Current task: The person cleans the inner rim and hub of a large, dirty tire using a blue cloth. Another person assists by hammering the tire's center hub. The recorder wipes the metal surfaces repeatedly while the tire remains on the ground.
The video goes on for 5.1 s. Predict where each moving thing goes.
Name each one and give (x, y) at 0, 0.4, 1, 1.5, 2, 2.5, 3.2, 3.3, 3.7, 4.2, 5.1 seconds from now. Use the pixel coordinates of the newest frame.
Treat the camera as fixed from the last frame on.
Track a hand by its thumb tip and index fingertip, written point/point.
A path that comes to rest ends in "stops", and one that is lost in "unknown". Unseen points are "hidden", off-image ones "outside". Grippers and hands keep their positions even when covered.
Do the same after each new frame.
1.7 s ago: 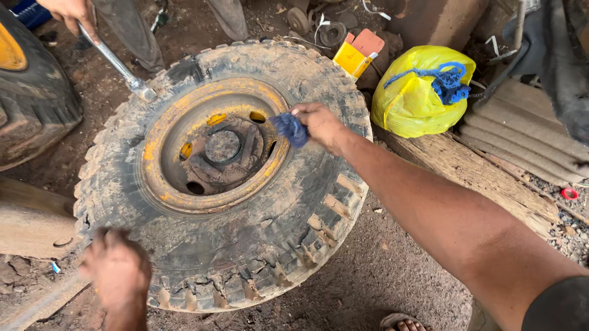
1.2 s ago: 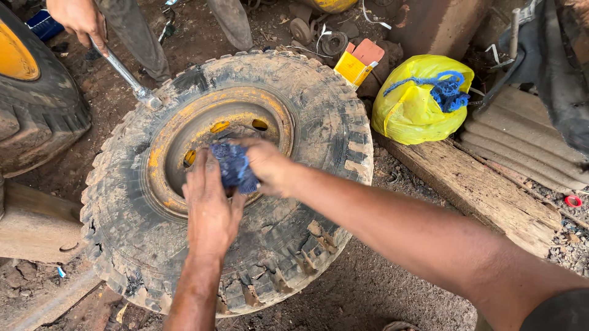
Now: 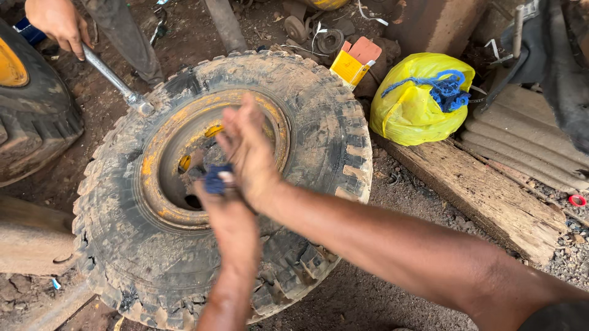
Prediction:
blue cloth: (217, 180) (161, 206) (216, 176) (221, 186) (178, 208) (169, 264) (167, 263) (172, 281) (178, 294) (178, 262) outside
left hand: (225, 178)/(223, 176) (140, 194)/(153, 191) (156, 182)/(181, 168) (216, 187)/(192, 162) (163, 194)/(150, 183) (190, 191)/(152, 188) (219, 198)/(184, 178) (226, 198)/(194, 175) (227, 203)/(198, 179) unknown
right hand: (249, 111)/(248, 100) (175, 226)/(165, 185) (220, 181)/(210, 173) (229, 196)/(229, 193) (186, 217)/(176, 205) (172, 266)/(160, 256) (170, 253)/(142, 254) (172, 265)/(146, 266) (211, 277)/(187, 285) (205, 247)/(186, 244) outside

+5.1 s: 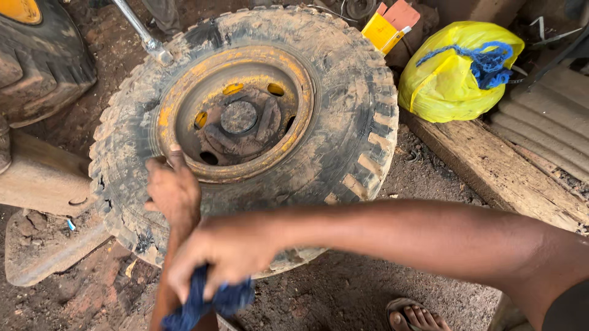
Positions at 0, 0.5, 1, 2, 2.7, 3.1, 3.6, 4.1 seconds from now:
blue cloth: (207, 299) (250, 131) (253, 109) (249, 144) (271, 136) (326, 90) (308, 105) (304, 102)
left hand: (178, 148)/(162, 160) (260, 144)/(233, 114) (254, 96)/(260, 104) (283, 70)/(256, 75) (265, 137)/(225, 126) (187, 177)/(157, 186) (205, 166)/(185, 168) (232, 145)/(210, 143)
right hand: (207, 287)/(188, 290) (259, 107)/(251, 110) (316, 18)/(274, 34) (264, 156)/(242, 147) (270, 148)/(270, 148) (317, 96)/(326, 104) (317, 111)/(307, 98) (308, 107)/(304, 95)

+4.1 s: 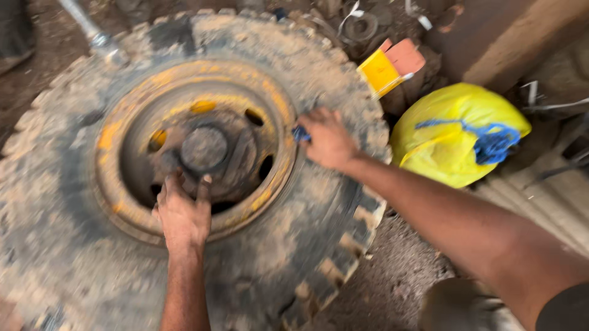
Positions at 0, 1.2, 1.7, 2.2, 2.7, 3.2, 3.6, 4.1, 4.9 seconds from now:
blue cloth: (301, 134) (304, 149) (305, 144) (315, 108) (319, 118) (209, 203) (409, 187) (183, 162) (79, 290)
left hand: (207, 179)/(179, 170) (238, 169)/(191, 146) (191, 161)/(159, 153) (157, 215)/(115, 208) (158, 222)/(117, 205) (226, 196)/(209, 157) (434, 210)/(387, 145) (178, 149)/(163, 118) (63, 266)/(65, 283)
right hand: (305, 141)/(302, 125) (305, 158)/(307, 140) (305, 149)/(306, 136) (304, 117)/(306, 104) (345, 72)/(300, 95) (339, 83)/(223, 109) outside (326, 194)/(264, 64) (230, 256)/(228, 242)

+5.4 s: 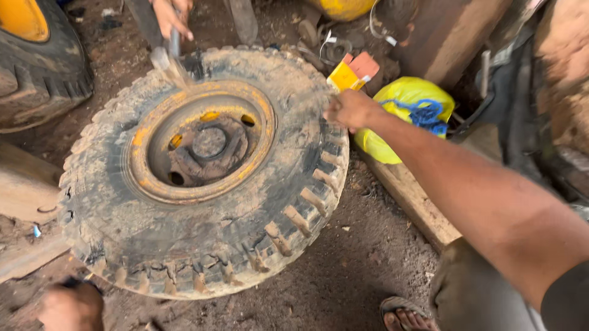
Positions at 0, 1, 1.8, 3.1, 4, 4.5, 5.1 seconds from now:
blue cloth: (74, 283) (93, 249) (196, 181) (184, 173) (268, 145) (220, 160) (271, 167)
left hand: (82, 273)/(69, 282) (105, 254)/(86, 264) (195, 160)/(194, 172) (176, 160)/(183, 153) (263, 147)/(265, 133) (215, 148)/(214, 140) (265, 173)/(229, 132)
right hand: (327, 115)/(331, 115) (349, 141)/(350, 131) (277, 125)/(249, 156) (254, 144)/(222, 168) (300, 95)/(272, 95) (308, 82)/(286, 83) (265, 169)/(259, 169)

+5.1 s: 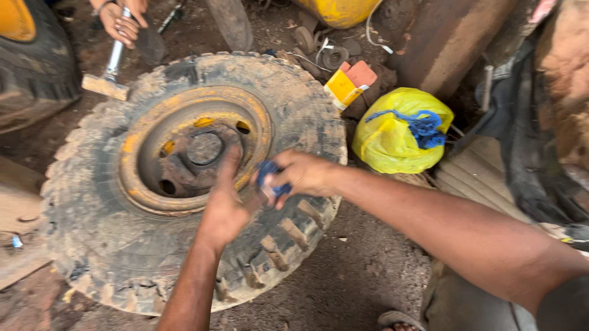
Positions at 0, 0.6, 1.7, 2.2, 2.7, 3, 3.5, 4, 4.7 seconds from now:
blue cloth: (271, 178) (264, 167) (271, 218) (258, 238) (257, 240) (266, 196) (328, 115) (284, 122) (290, 132)
round metal disc: (204, 148) (204, 148) (204, 148) (204, 148) (204, 148) (204, 148) (204, 148) (204, 148) (218, 168)
left hand: (266, 186)/(229, 142) (190, 163)/(223, 135) (210, 198)/(168, 162) (252, 193)/(219, 146) (249, 210)/(228, 161) (202, 198)/(172, 175) (183, 210)/(160, 201) (202, 185)/(191, 185) (225, 188)/(219, 156)
right hand: (265, 180)/(258, 180) (271, 176)/(264, 169) (269, 213)/(268, 219) (244, 217)/(238, 232) (252, 224)/(255, 241) (269, 188)/(261, 187) (329, 101)/(324, 112) (293, 121)/(285, 114) (296, 133)/(293, 127)

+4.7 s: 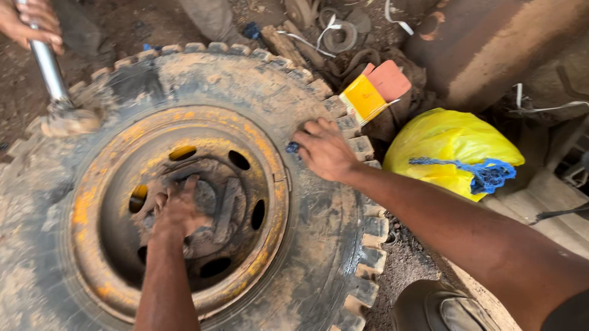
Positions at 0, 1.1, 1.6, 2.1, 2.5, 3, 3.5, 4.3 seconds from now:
blue cloth: (293, 148) (295, 147) (296, 147) (294, 147) (294, 147) (294, 146) (283, 139) outside
round metal disc: (195, 200) (213, 325) (213, 325) (213, 325) (213, 325) (213, 325) (213, 325) hidden
left hand: (209, 224)/(192, 175) (205, 217)/(207, 209) (207, 226)/(209, 216) (207, 219)/(208, 214) (206, 221)/(207, 213) (205, 219)/(206, 211) (181, 308)/(151, 279) outside
right hand: (301, 151)/(296, 140) (304, 152)/(301, 142) (303, 151)/(299, 139) (301, 151)/(298, 140) (302, 151)/(299, 140) (303, 150)/(299, 140) (297, 144)/(295, 140) outside

